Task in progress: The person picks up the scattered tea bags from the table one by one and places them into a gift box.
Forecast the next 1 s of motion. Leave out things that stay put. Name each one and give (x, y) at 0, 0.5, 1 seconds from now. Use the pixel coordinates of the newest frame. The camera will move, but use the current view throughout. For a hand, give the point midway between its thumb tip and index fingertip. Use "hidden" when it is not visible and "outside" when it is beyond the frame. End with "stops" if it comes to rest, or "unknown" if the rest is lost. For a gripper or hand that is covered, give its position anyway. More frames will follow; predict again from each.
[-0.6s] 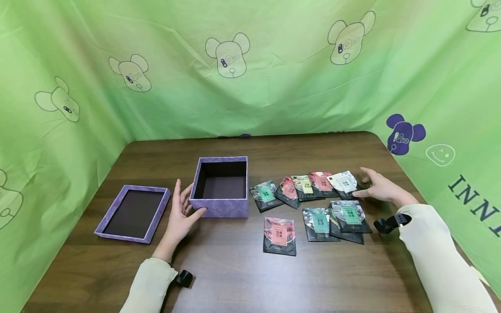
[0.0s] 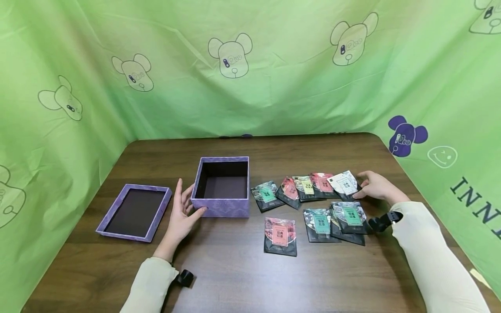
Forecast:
white tea bag: (347, 185) (346, 184) (340, 176)

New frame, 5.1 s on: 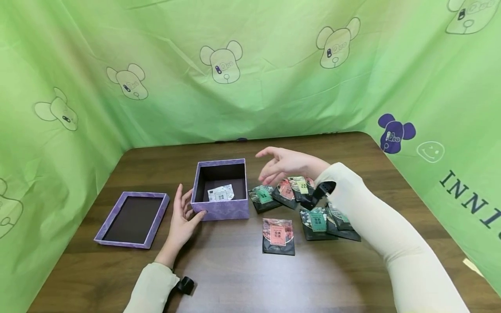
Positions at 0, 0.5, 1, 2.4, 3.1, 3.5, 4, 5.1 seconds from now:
pink-red tea bag: (316, 180) (316, 180) (316, 180) (318, 181) (317, 179) (313, 173) (297, 170) (246, 168)
right hand: (273, 165) (312, 172) (337, 173) (338, 180) (341, 173) (338, 169) (322, 164) (271, 161)

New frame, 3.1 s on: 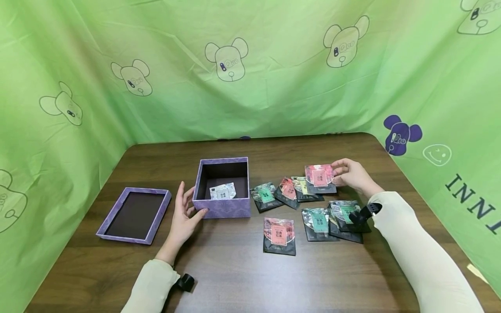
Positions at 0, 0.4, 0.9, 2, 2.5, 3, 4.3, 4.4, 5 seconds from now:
pink-red tea bag: (320, 179) (316, 173) (300, 170) (249, 167) (230, 173) (221, 181) (224, 191) stops
right hand: (345, 174) (341, 170) (325, 165) (273, 160) (254, 166) (240, 174) (241, 176) (243, 176) (278, 174)

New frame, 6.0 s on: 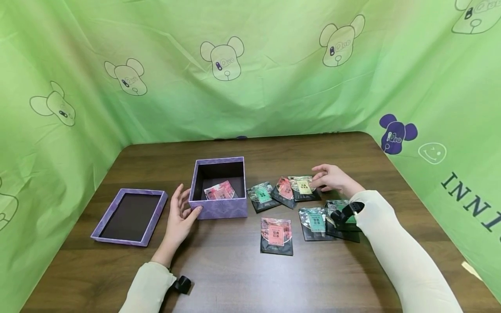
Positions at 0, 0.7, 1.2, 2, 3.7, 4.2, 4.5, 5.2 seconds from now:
yellow tea bag: (303, 188) (303, 187) (307, 183) (311, 180) (252, 158) (229, 166) (221, 178) (216, 192)
right hand: (324, 177) (321, 185) (327, 180) (334, 173) (277, 150) (254, 157) (244, 168) (239, 176)

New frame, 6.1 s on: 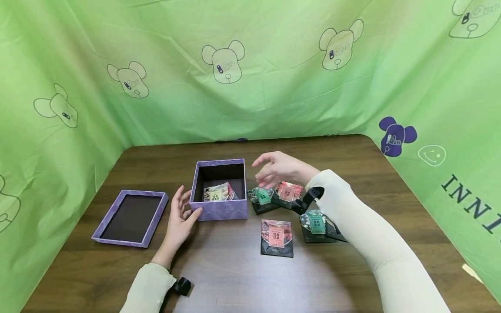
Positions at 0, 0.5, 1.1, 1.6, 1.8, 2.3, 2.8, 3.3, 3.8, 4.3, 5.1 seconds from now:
coral-red tea bag: (288, 194) (288, 194) (288, 194) (287, 194) (288, 194) (289, 194) (287, 188) (276, 178) (252, 167) (228, 171) (219, 190)
right hand: (269, 172) (299, 175) (311, 186) (307, 193) (308, 191) (311, 186) (311, 179) (300, 168) (278, 158) (255, 160) (238, 178)

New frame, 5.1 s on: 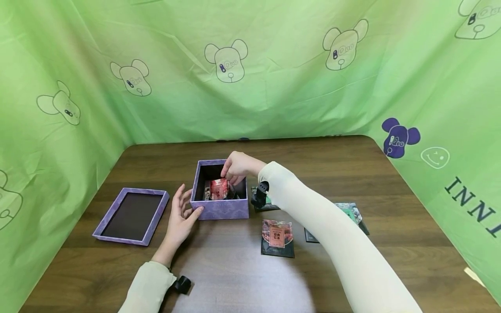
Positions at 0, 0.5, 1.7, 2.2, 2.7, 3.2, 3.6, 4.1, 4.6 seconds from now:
green tea bag: (264, 200) (264, 200) (264, 200) (266, 197) (266, 196) (268, 196) (268, 192) (270, 180) (267, 167)
right hand: (239, 178) (238, 174) (279, 178) (281, 191) (284, 190) (288, 186) (290, 181) (292, 171) (289, 157)

